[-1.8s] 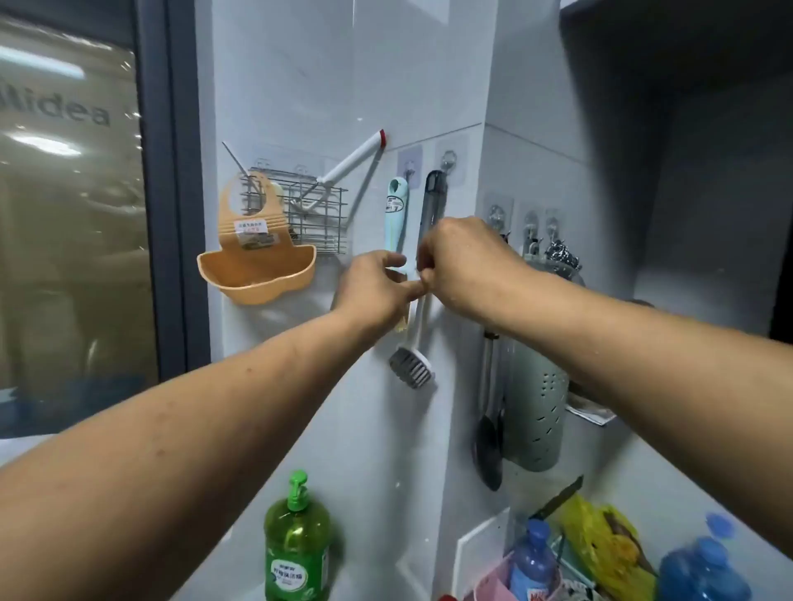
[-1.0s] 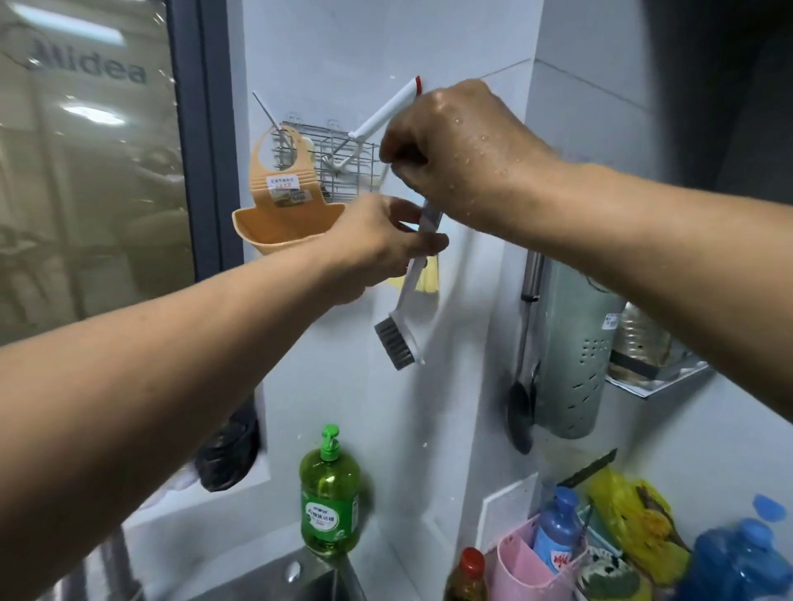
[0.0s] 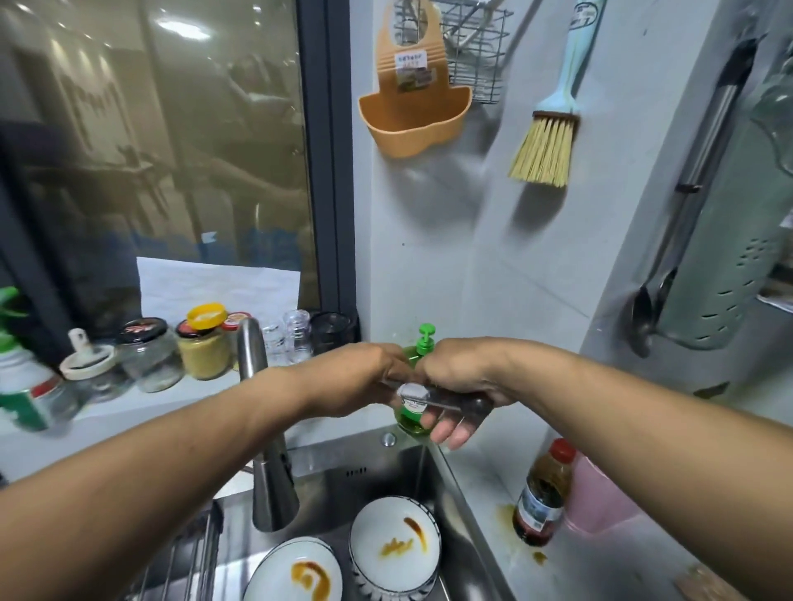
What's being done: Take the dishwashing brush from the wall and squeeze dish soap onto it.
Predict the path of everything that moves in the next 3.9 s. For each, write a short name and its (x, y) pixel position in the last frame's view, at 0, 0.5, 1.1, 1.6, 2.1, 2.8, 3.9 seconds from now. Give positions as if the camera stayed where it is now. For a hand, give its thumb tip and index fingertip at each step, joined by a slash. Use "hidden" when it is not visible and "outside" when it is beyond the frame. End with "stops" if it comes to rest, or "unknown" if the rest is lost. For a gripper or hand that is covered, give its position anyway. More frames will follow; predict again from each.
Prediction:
white dish brush with grey handle: (415, 393) (410, 380) (435, 434) (447, 426) (451, 409) (446, 408) (451, 400)
left hand: (401, 400)/(418, 388) (374, 352)/(381, 364) (381, 370)/(382, 377) (426, 329)/(436, 322) (387, 325)/(428, 325) (392, 322)/(433, 327) (377, 325)/(425, 316)
right hand: (418, 383)/(423, 414) (404, 373)/(399, 391) (427, 399)/(412, 414) (450, 403)/(441, 432) (448, 380)/(445, 409) (446, 378)/(441, 409) (453, 375)/(446, 407)

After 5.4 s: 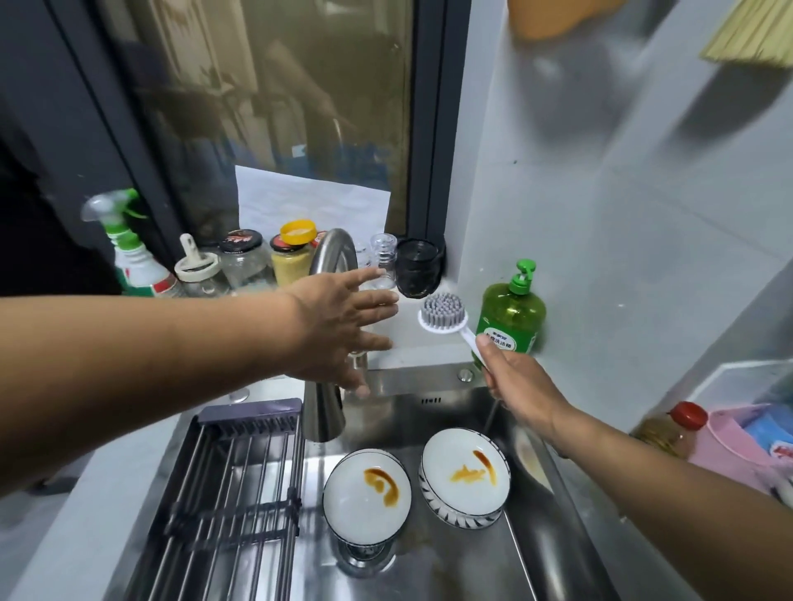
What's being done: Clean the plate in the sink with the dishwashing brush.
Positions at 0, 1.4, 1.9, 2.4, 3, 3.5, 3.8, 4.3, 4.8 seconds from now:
white dish brush with grey handle: (489, 362) (436, 441) (421, 448) (418, 465) (438, 442) (465, 441) (496, 460) (504, 461) (499, 448)
white dark-rimmed plate: (367, 496) (366, 501) (367, 507) (369, 503) (382, 494) (452, 465) (466, 466) (467, 467) (440, 477)
left hand: (364, 390)/(401, 340) (359, 521)/(347, 512) (338, 526)/(340, 519) (337, 505)/(338, 505) (346, 497)/(343, 495) (414, 441)/(416, 443) (427, 437)/(421, 437) (429, 429)/(427, 425) (396, 448)/(407, 462)
right hand: (482, 333)/(492, 382) (427, 424)/(442, 464) (408, 442)/(420, 471) (405, 459)/(423, 487) (424, 434)/(450, 467) (456, 419)/(466, 458) (486, 444)/(499, 485) (491, 449)/(504, 481) (482, 441)/(483, 447)

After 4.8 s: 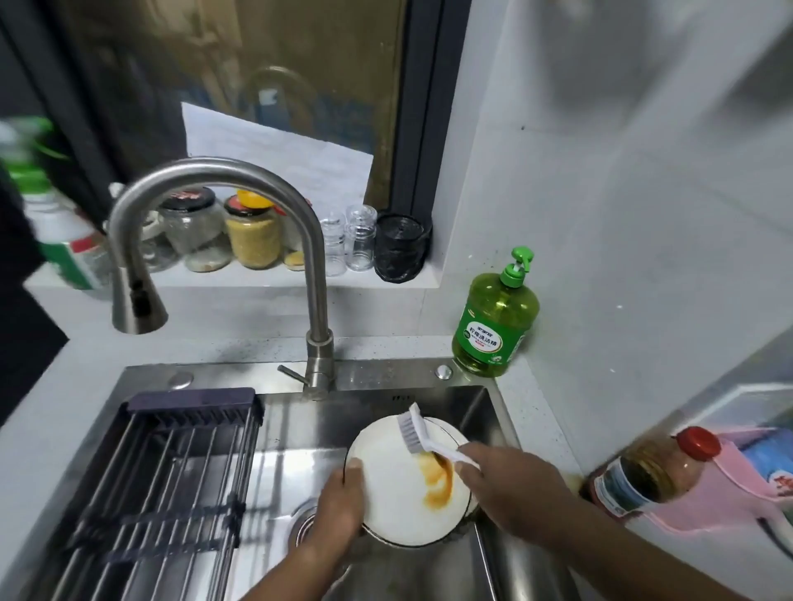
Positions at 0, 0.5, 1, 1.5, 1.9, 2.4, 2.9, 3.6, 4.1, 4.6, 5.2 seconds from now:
white dish brush with grey handle: (477, 465) (452, 462) (444, 523) (452, 531) (395, 576) (371, 496) (407, 527) (422, 553) (389, 505) (416, 566) (407, 550)
white dark-rimmed plate: (408, 481) (347, 470) (315, 513) (319, 546) (312, 523) (326, 528) (303, 501) (334, 524) (350, 554) (330, 505) (327, 507)
left hand: (359, 453)/(371, 468) (284, 458)/(299, 455) (227, 506)/(258, 494) (210, 531)/(259, 503) (199, 495)/(259, 484) (223, 480)/(282, 487) (215, 471)/(247, 459) (243, 471)/(283, 487) (244, 473)/(318, 499) (240, 479)/(280, 478) (240, 482)/(264, 473)
right hand: (458, 457)/(459, 462) (442, 479)/(414, 434) (416, 532)/(399, 511) (429, 542)/(402, 519) (352, 594)/(335, 562) (339, 506)/(305, 487) (371, 544)/(378, 540) (388, 573)/(376, 553) (359, 519)/(327, 499) (381, 567)/(395, 579) (372, 553)/(374, 554)

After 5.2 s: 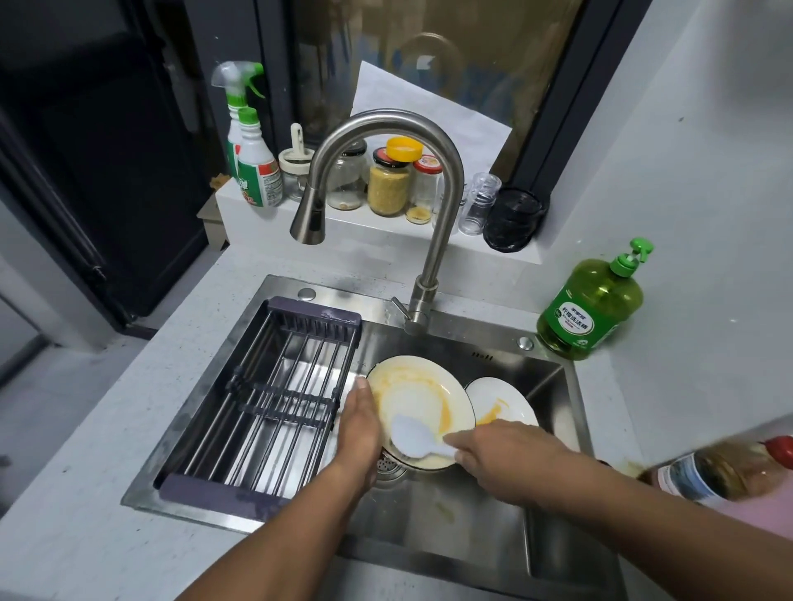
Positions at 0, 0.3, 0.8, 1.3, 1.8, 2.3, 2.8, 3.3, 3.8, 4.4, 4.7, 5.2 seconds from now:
white dish brush with grey handle: (486, 456) (496, 421) (491, 431) (489, 395) (490, 411) (499, 414) (483, 450) (507, 412) (515, 424) (545, 453) (492, 428) (496, 382)
white dark-rimmed plate: (419, 413) (423, 427) (428, 450) (426, 450) (408, 451) (404, 433) (402, 431) (412, 438) (395, 405) (405, 416) (416, 420) (422, 421)
left hand: (362, 372)/(372, 376) (360, 389)/(391, 410) (387, 405)/(404, 432) (422, 477)/(424, 435) (416, 470)/(414, 426) (400, 444)/(397, 408) (389, 412)/(400, 408) (402, 441)/(406, 416) (382, 407)/(389, 395) (389, 412)/(392, 400) (402, 428)/(410, 409) (403, 401)/(412, 402)
right hand: (458, 448)/(456, 453) (474, 428)/(472, 425) (456, 464)/(470, 459) (465, 385)/(457, 392) (451, 404)/(443, 400) (474, 405)/(476, 429) (452, 436)/(452, 445) (473, 396)/(463, 394) (490, 412)/(487, 422) (512, 432)/(499, 414) (450, 405)/(457, 409) (457, 389)/(449, 366)

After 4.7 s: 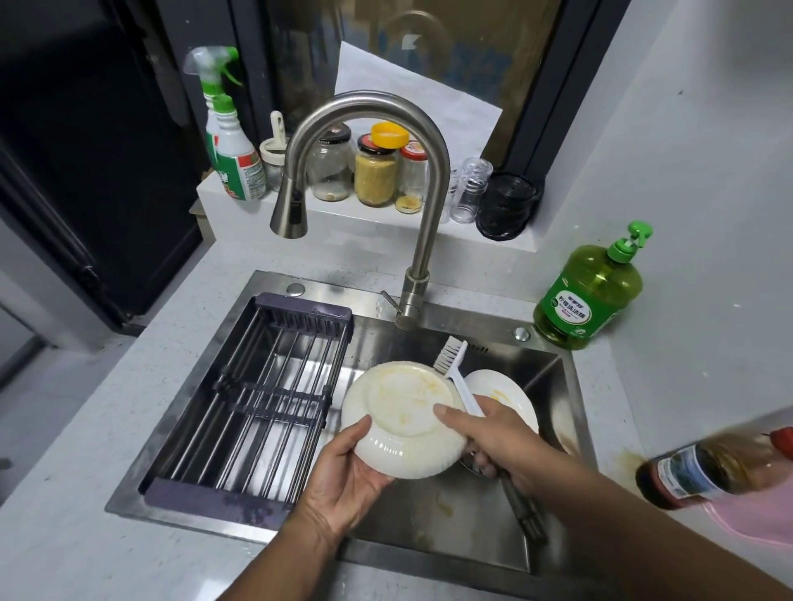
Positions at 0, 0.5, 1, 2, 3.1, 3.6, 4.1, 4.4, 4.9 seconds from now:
white dish brush with grey handle: (483, 425) (486, 378) (486, 443) (476, 395) (492, 371) (488, 376) (476, 381) (472, 396) (509, 376)
white dark-rimmed plate: (404, 419) (409, 420) (388, 400) (404, 452) (404, 431) (369, 438) (382, 419) (384, 414) (382, 425)
left hand: (388, 429)/(400, 407) (388, 401)/(401, 400) (372, 386)/(388, 394) (409, 453)/(412, 431) (404, 473)/(407, 428) (398, 461)/(419, 435) (395, 453)/(412, 422) (399, 457)/(413, 425) (470, 389)/(451, 404)
right hand: (439, 402)/(448, 406) (445, 386)/(437, 362) (455, 436)/(438, 409) (438, 387)/(426, 388) (458, 364)/(459, 383) (466, 366)/(462, 374) (459, 371)/(459, 381) (457, 386)/(454, 393) (492, 369)/(484, 369)

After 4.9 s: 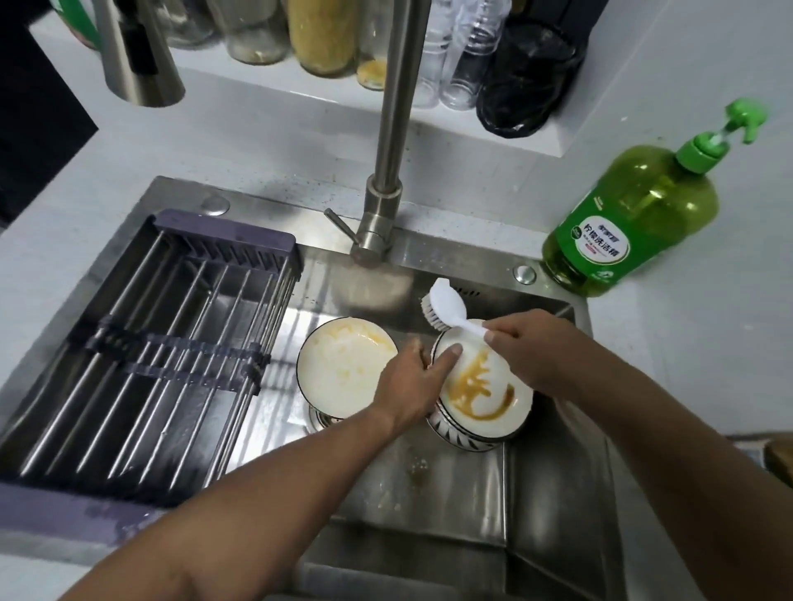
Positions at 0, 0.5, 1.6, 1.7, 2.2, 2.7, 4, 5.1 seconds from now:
white dish brush with grey handle: (508, 338) (566, 367) (543, 459) (542, 418) (539, 467) (509, 329) (421, 372) (500, 357)
white dark-rimmed plate: (483, 384) (493, 376) (114, 424) (67, 479) (27, 463) hidden (145, 447) outside
left hand: (453, 349)/(427, 367) (442, 358)/(438, 358) (183, 271)/(220, 261) (176, 265)/(223, 257) (165, 256)/(214, 245) (216, 287)/(249, 301) (180, 242)/(290, 283) (215, 295)/(269, 304)
right hand: (485, 329)/(474, 326) (545, 353)/(532, 366) (433, 410)/(441, 395) (430, 364)/(438, 363) (438, 437)/(428, 400) (455, 328)/(398, 265) (324, 355)/(323, 312) (451, 351)/(404, 313)

